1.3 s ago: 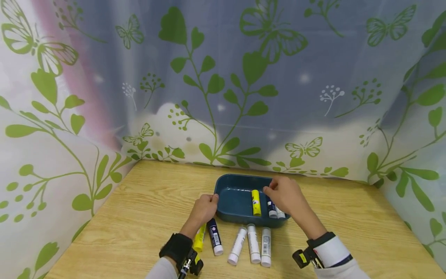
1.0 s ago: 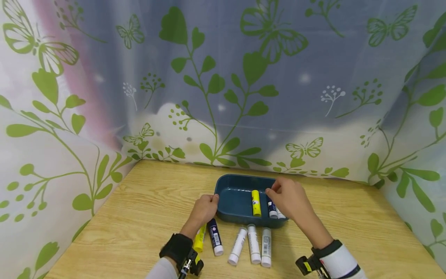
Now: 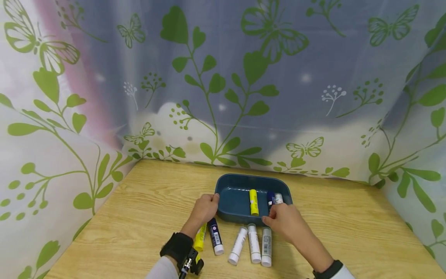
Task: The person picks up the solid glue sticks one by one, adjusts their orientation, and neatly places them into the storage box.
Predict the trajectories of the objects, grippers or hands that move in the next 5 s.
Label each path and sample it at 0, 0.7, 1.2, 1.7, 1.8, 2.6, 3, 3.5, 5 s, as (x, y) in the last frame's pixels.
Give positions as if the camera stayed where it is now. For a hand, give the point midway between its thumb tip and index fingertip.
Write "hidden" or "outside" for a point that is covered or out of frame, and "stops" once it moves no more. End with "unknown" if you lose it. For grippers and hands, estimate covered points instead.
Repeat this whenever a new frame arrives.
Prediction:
white glue stick with grey label: (266, 247) (266, 247) (266, 247) (266, 247) (266, 247) (272, 248) stops
right hand: (265, 218) (267, 231) (266, 234) (264, 236) (265, 236) (269, 234) stops

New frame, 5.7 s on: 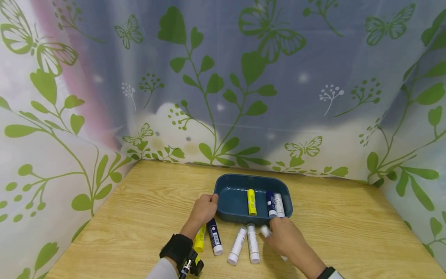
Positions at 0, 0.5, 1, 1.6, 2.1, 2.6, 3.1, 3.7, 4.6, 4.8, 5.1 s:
white glue stick with grey label: (275, 243) (275, 243) (275, 242) (277, 230) (272, 221) (272, 208) (269, 197) (270, 194) (265, 201) (264, 203) (263, 204)
right hand: (268, 232) (268, 231) (271, 232) (271, 223) (267, 212) (268, 200) (263, 194) (265, 188) (261, 190) stops

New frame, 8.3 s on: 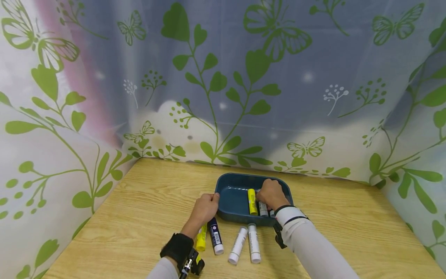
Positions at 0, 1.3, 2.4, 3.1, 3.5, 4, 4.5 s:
right hand: (259, 193) (260, 191) (262, 193) (277, 175) (289, 177) (292, 192) (288, 200)

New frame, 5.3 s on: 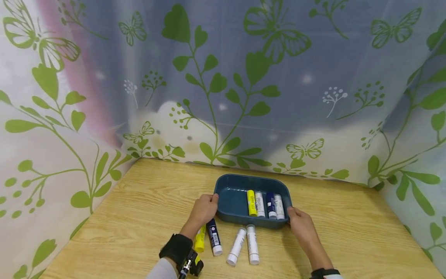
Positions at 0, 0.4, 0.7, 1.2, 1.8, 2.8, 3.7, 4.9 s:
left hand: (218, 198) (218, 198) (218, 198) (216, 197) (212, 190) (209, 212) (206, 221) (201, 226)

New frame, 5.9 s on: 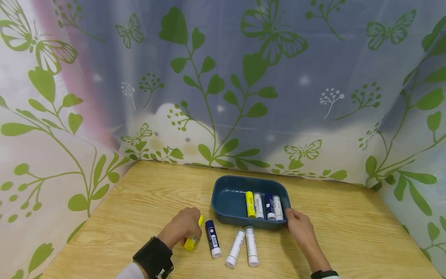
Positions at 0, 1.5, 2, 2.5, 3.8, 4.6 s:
yellow glue stick: (194, 233) (193, 228) (193, 217) (198, 205) (235, 197) (244, 204)
left hand: (199, 225) (198, 221) (197, 210) (202, 200) (238, 192) (243, 198)

